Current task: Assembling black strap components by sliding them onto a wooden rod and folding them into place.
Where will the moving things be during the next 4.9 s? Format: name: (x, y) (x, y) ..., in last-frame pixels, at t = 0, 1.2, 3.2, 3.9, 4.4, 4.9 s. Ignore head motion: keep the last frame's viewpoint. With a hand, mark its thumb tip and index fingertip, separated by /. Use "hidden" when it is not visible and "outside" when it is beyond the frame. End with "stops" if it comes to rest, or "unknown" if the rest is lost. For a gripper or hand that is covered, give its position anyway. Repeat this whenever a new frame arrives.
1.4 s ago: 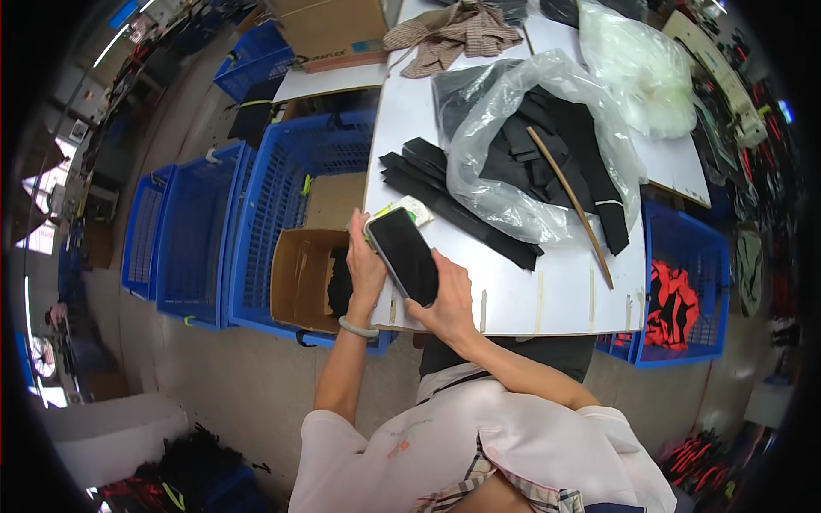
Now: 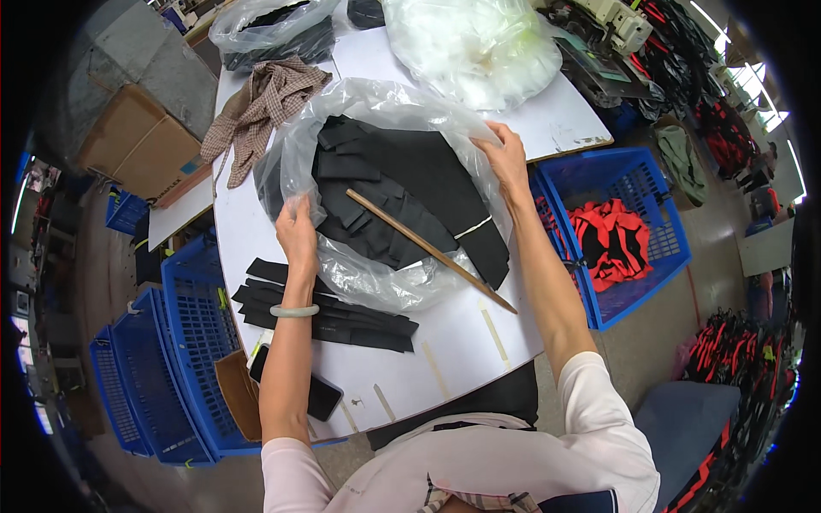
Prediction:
black smartphone: (305, 389) (305, 389) (305, 389) (305, 389) (283, 372) (299, 375)
clear plastic bag of black fabric pieces: (391, 192) (421, 162) (430, 154) stops
stack of long black straps: (328, 314) (328, 314) (326, 268) (329, 268) (321, 271) (321, 274)
left hand: (306, 198)/(308, 196) (303, 154)/(299, 153) (321, 273)/(283, 264) (260, 231)/(266, 219) (287, 349)/(232, 320) (284, 331)/(248, 314)
right hand: (478, 137)/(478, 130) (528, 126)/(527, 120) (373, 294)/(371, 245) (389, 285)/(416, 254) (388, 318)/(386, 287) (386, 317)/(389, 283)

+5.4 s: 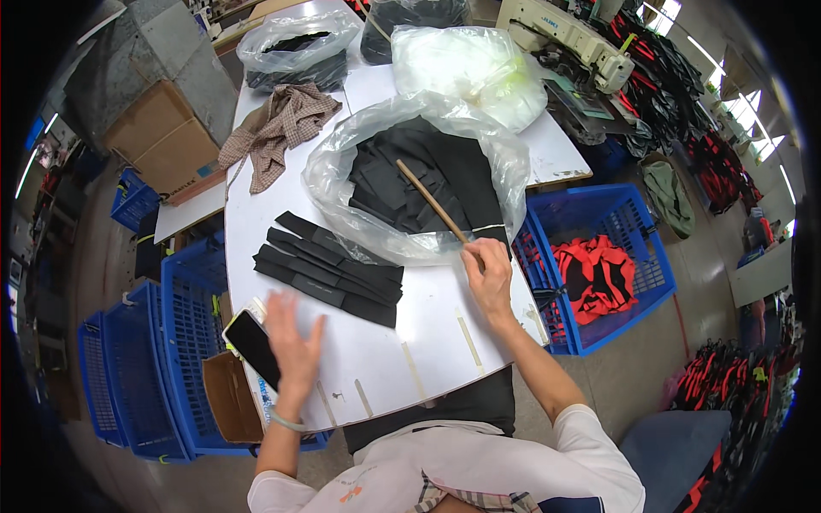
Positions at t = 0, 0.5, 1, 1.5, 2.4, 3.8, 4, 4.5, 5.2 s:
small black fabric sleeve: hidden hidden (427, 293) (446, 294) (472, 332) (450, 294) (436, 277) (452, 266) (452, 296)
left hand: (321, 321)/(296, 296) (450, 367)/(449, 351) (417, 294)/(428, 297) (436, 298)/(444, 294) (464, 317)/(466, 320) (433, 314)/(435, 312) (435, 305)/(437, 301) (452, 290)/(451, 290) (450, 299)/(455, 299)
right hand: (467, 258)/(471, 249) (403, 205)/(411, 204) (460, 320)/(456, 290) (482, 310)/(480, 273) (501, 326)/(497, 320) (442, 316)/(446, 317) (454, 305)/(453, 298) (474, 281)/(475, 264) (466, 302)/(468, 286)

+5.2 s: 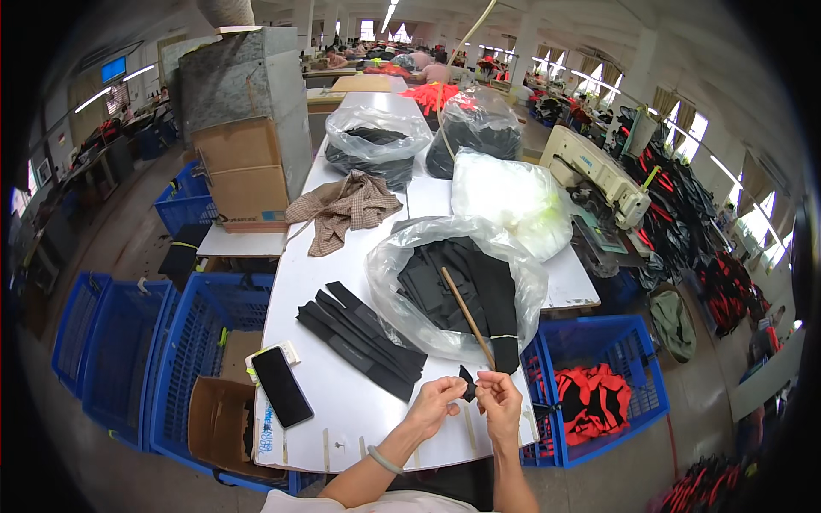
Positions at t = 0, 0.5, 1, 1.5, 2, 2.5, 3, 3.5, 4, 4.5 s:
small black fabric sleeve: (467, 383) (476, 386) (463, 374) (462, 386) (462, 384) (466, 382) (452, 384) (471, 376) (450, 397) (464, 400)
left hand: (465, 385)/(468, 387) (471, 382)/(474, 390) (454, 381)/(460, 380) (458, 393)/(457, 394) (463, 397)/(459, 398) (458, 379)/(449, 384) (444, 380)/(442, 379) (443, 409)/(442, 417) (437, 393)/(439, 398) (459, 402)/(459, 405)
right hand: (478, 390)/(482, 377) (491, 392)/(497, 371) (467, 392)/(476, 364) (467, 389)/(475, 362) (466, 409)/(471, 375) (473, 399)/(466, 357) (461, 397)/(453, 371) (480, 381)/(478, 359) (455, 404)/(454, 383) (471, 394)/(466, 379)

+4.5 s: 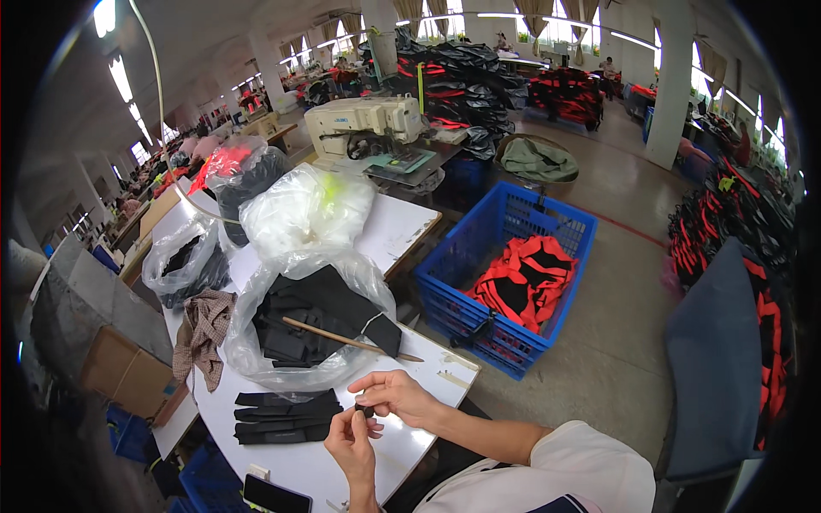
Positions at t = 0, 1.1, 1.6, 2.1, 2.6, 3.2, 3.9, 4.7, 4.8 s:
small black fabric sleeve: (364, 408) (368, 416) (377, 407) (376, 418) (367, 418) (367, 409) (378, 423) (386, 428) (387, 426)
left hand: (360, 414)/(366, 414) (365, 427)/(365, 424) (374, 417)/(370, 408) (378, 426)/(378, 425) (375, 424)/(373, 424) (376, 421)/(367, 424) (384, 431)/(375, 427) (381, 432)/(388, 436) (379, 432)/(390, 433)
right hand: (362, 401)/(353, 391) (364, 425)/(360, 407) (383, 398)/(375, 395) (380, 417)/(379, 409) (390, 420)/(385, 415) (391, 415)/(397, 419) (397, 423)/(396, 422) (398, 425)/(388, 416) (396, 424)/(384, 411)

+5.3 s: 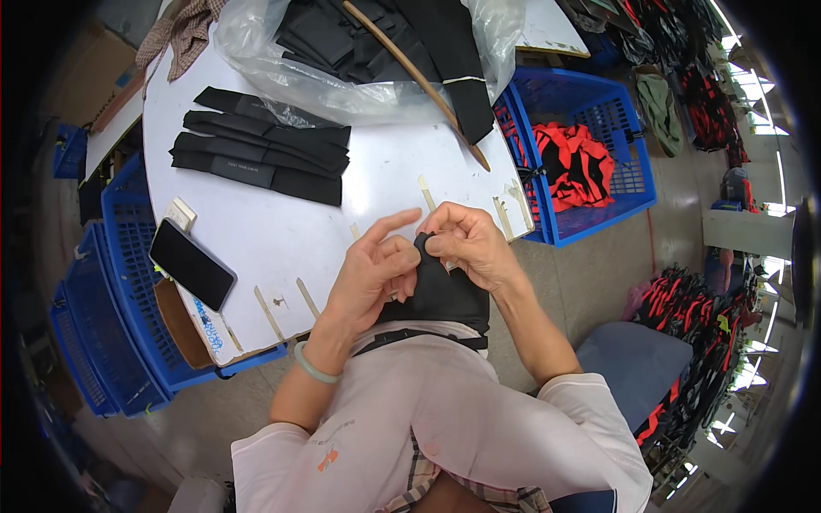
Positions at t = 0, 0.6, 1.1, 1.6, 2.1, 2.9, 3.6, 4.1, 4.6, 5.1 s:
small black fabric sleeve: (427, 254) (437, 274) (433, 274) (432, 273) (433, 308) (426, 280) (413, 232) (414, 239) (429, 252) (422, 248)
left hand: (420, 253)/(423, 236) (422, 255)/(424, 248) (428, 255)/(431, 247) (417, 253)/(418, 267) (423, 258)/(416, 266) (409, 228)/(414, 250) (388, 204)/(396, 227) (388, 208)/(384, 233) (404, 224)/(392, 255) (411, 242)/(400, 255)
right hand: (432, 245)/(435, 236) (438, 245)/(437, 252) (437, 242)/(444, 254) (439, 249)/(447, 260) (445, 275)/(448, 274) (429, 238)/(435, 242) (442, 253)/(437, 237) (444, 243)/(436, 239) (460, 251)/(452, 249) (456, 257)/(453, 247)

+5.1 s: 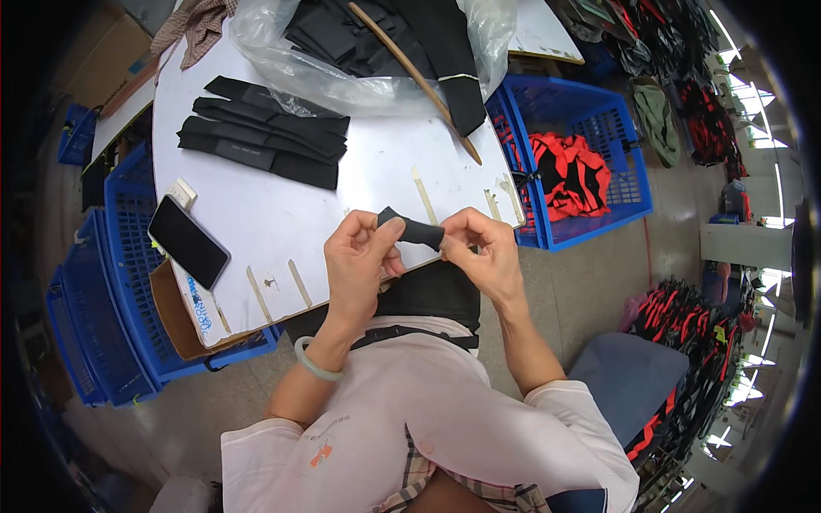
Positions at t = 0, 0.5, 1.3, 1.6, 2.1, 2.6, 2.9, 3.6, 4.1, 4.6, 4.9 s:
small black fabric sleeve: (412, 230) (411, 237) (431, 253) (421, 260) (438, 257) (411, 209) (411, 227) (380, 210) (363, 204) (342, 200) (342, 181)
left hand: (401, 220)/(390, 234) (397, 236)/(397, 242) (397, 246)/(400, 253) (396, 231)/(398, 247) (409, 239)/(410, 253) (388, 207)/(386, 226) (386, 205)/(390, 189) (372, 183)/(387, 215) (342, 170)/(361, 186) (346, 174)/(377, 202) (373, 175)/(402, 202)
right hand: (445, 242)/(442, 231) (441, 255)/(436, 245) (426, 253)/(429, 249) (438, 268)/(433, 260) (445, 249)/(444, 242) (453, 221)/(449, 216) (425, 241)/(408, 250) (388, 220)/(392, 228) (379, 216)/(388, 220) (373, 239)/(361, 234) (376, 222)/(364, 212)

